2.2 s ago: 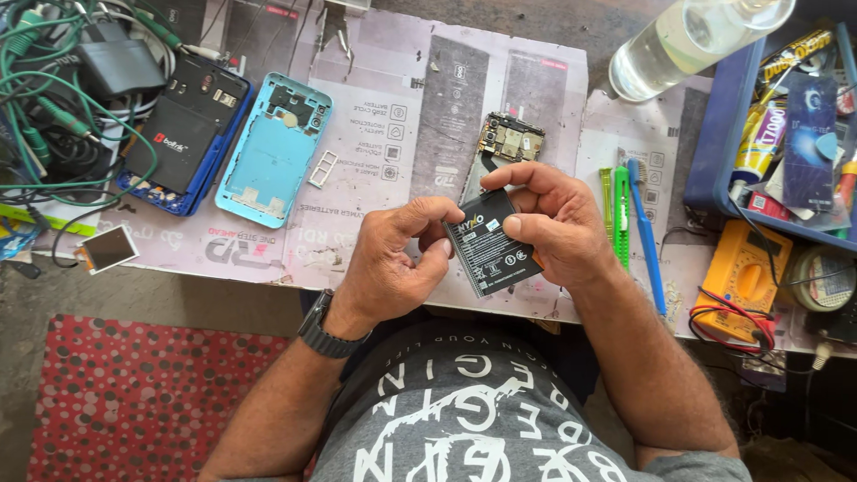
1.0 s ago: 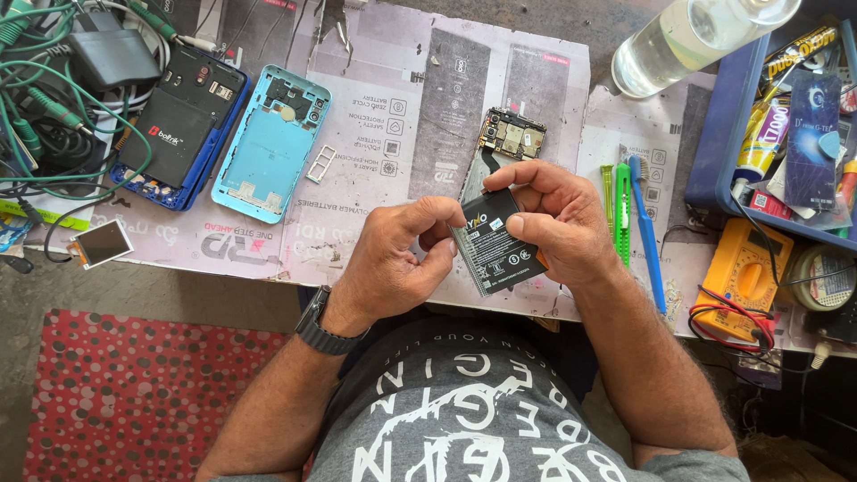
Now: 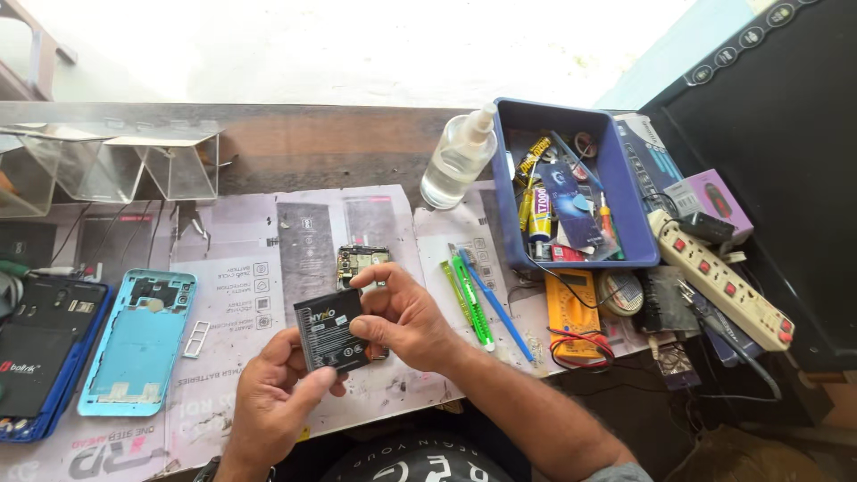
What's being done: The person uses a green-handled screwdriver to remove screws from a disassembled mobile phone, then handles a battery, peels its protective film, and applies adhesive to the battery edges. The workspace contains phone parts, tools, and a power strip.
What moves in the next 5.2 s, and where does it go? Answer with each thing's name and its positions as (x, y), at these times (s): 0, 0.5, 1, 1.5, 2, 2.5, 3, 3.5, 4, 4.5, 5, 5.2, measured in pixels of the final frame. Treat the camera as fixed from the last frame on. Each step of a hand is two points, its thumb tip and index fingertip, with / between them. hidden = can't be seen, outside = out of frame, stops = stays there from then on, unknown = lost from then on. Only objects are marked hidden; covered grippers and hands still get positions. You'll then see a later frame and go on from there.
left hand: (328, 374)/(331, 340) (319, 351)/(319, 318) (321, 349)/(320, 324) (337, 363)/(321, 334) (340, 367)/(326, 337) (335, 365)/(321, 342) (333, 360)/(312, 340) (337, 365)/(318, 342) (321, 365)/(320, 343) (317, 358)/(311, 341) (317, 361)/(317, 338) (316, 362)/(321, 336)
right hand: (356, 329)/(353, 286) (367, 337)/(348, 299) (362, 341)/(352, 280) (368, 334)/(362, 284) (370, 329)/(369, 288) (370, 323)/(370, 290) (352, 327)/(351, 318) (366, 326)/(369, 327) (371, 335)/(367, 335) (362, 333)/(356, 336) (353, 334)/(362, 340) (360, 346)/(358, 354)

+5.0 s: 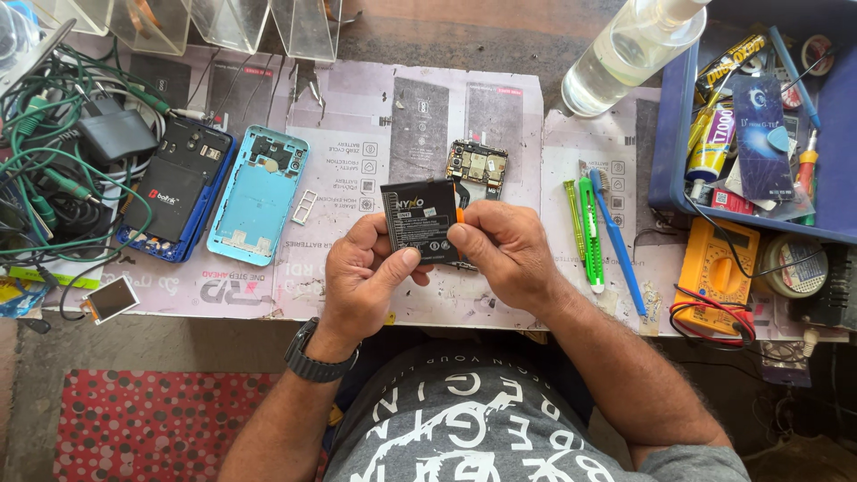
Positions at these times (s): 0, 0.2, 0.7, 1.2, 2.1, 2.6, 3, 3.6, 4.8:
black phone battery with orange tab: (422, 221) (424, 230) (435, 247) (431, 248) (442, 232) (442, 235) (444, 237) (415, 228) (406, 208)
left hand: (410, 251)/(413, 227) (409, 252)/(418, 227) (431, 287)/(433, 210) (427, 276)/(433, 228) (451, 275)/(437, 215) (445, 277)/(437, 221) (438, 280)/(442, 232) (384, 248)/(414, 211) (402, 255)/(405, 205)
right hand: (453, 233)/(460, 241) (461, 248)/(454, 255) (443, 268)/(445, 268) (441, 266)/(447, 266) (441, 271)/(459, 254) (452, 248)/(455, 251) (453, 245)/(455, 255) (459, 233)/(454, 242) (428, 306)/(432, 285)

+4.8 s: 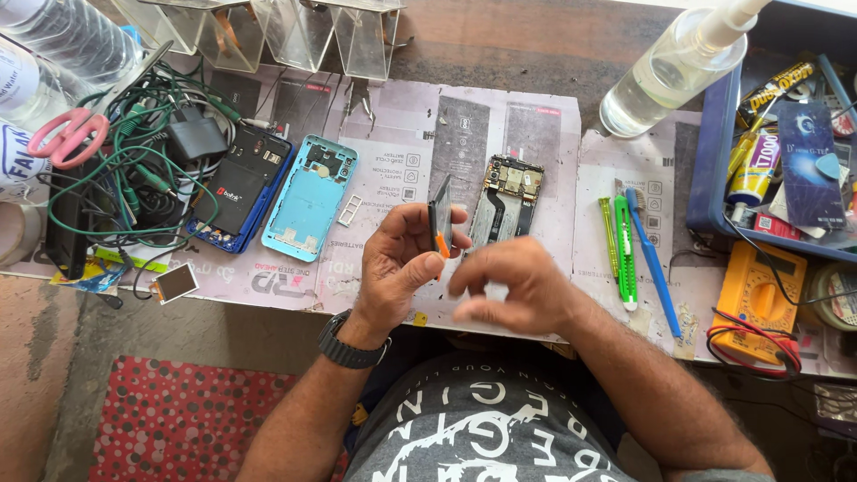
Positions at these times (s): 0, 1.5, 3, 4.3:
black phone battery with orange tab: (441, 217) (429, 219) (408, 217) (447, 243)
left hand: (434, 259)/(440, 214) (431, 243)/(432, 214) (436, 238)/(415, 215) (445, 291)/(454, 236)
right hand: (456, 310)/(461, 290) (432, 287)/(461, 258) (445, 252)/(449, 246) (456, 293)/(452, 270)

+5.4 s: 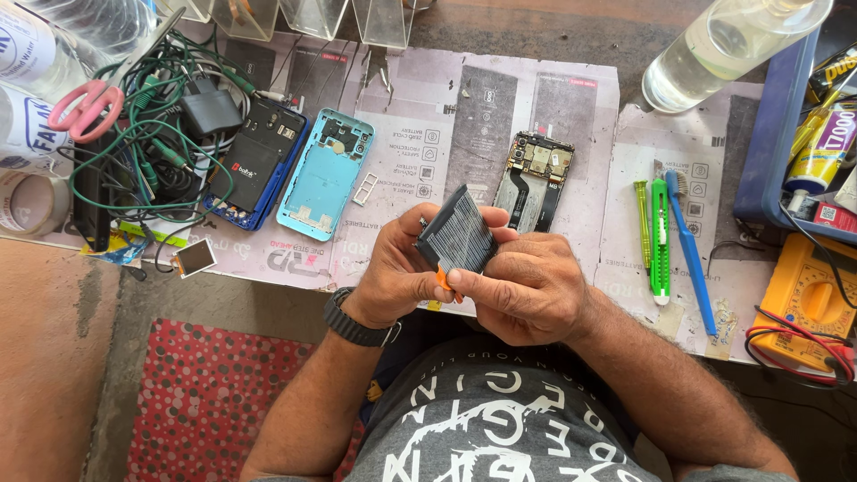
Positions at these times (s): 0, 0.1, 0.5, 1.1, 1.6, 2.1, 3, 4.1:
black phone battery with orange tab: (457, 236) (457, 236) (457, 231) (461, 209) (465, 220) (469, 227) (470, 227) (471, 219)
left hand: (448, 291)/(463, 231) (448, 291)/(464, 230) (445, 281)/(463, 219) (473, 260)/(463, 201) (471, 274)/(472, 211) (462, 262)/(470, 207) (454, 251)/(469, 212) (446, 241)/(477, 208)
right hand: (473, 283)/(451, 272) (475, 283)/(451, 274) (477, 278)/(458, 270) (456, 284)/(480, 246) (475, 244)/(479, 247) (479, 248)/(484, 256) (487, 238)/(484, 246) (478, 255)/(472, 236)

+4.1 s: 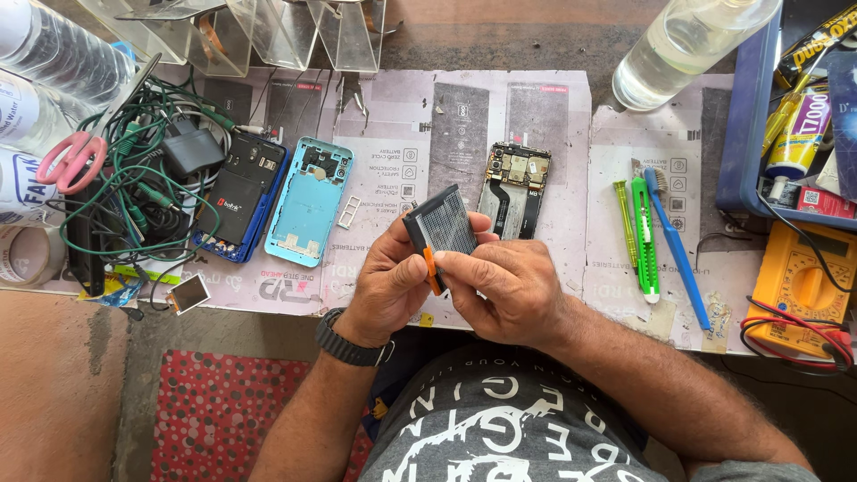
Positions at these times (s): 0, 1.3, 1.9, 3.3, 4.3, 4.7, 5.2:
black phone battery with orange tab: (441, 234) (427, 228) (426, 221) (413, 233) (410, 230) stops
left hand: (418, 258)/(447, 223) (426, 242)/(402, 241) (420, 237)/(404, 234) (368, 219)/(421, 209) (366, 215)/(420, 206) (369, 216)/(423, 207) (369, 211)/(421, 199)
right hand: (451, 268)/(441, 252) (478, 227)/(464, 225) (462, 242)/(459, 230) (432, 268)/(454, 245) (486, 240)/(489, 232) (456, 272)/(466, 262) (507, 250)/(526, 233)

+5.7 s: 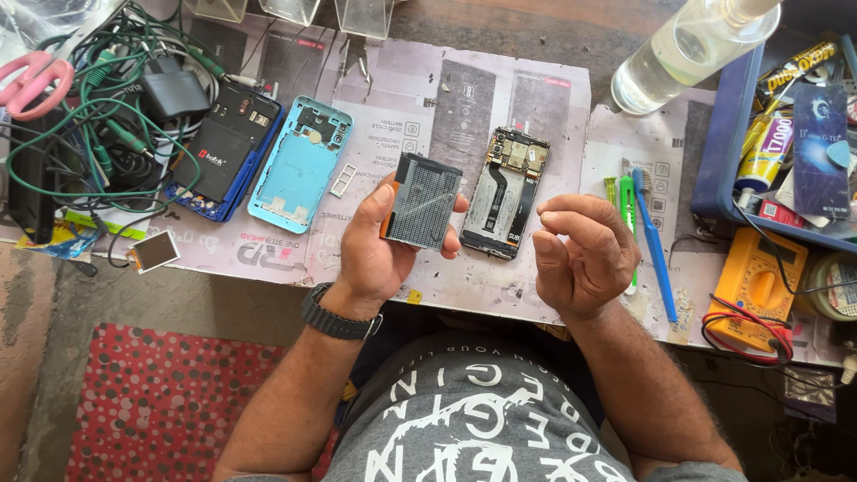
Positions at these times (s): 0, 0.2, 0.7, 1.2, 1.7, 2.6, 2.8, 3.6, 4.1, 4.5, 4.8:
black phone battery with orange tab: (422, 202) (424, 205) (406, 197) (416, 192) (436, 200) (453, 189) stops
yellow T-7000 glue tube: (766, 149) (766, 149) (766, 149) (766, 149) (766, 149) (766, 149) (784, 131) (804, 200) (559, 219) (544, 212) (543, 215)
left hand: (382, 184)/(436, 181) (384, 187)/(438, 183) (391, 209)/(410, 177) (408, 182)/(401, 203) (424, 189)/(409, 191) (427, 194)/(411, 177) (424, 188)/(415, 177) (456, 214)/(447, 190) (471, 231)/(468, 217) (466, 220)/(460, 217) (448, 204)/(448, 233)
right hand: (536, 230)/(555, 218) (533, 234)/(552, 222) (541, 231)/(556, 218) (758, 318)/(781, 285) (516, 263)/(541, 224) (833, 144)/outside (756, 161)/(798, 146) (705, 257)/(695, 211) (514, 248)/(508, 202) (523, 225)/(518, 192) (515, 233)/(520, 197)

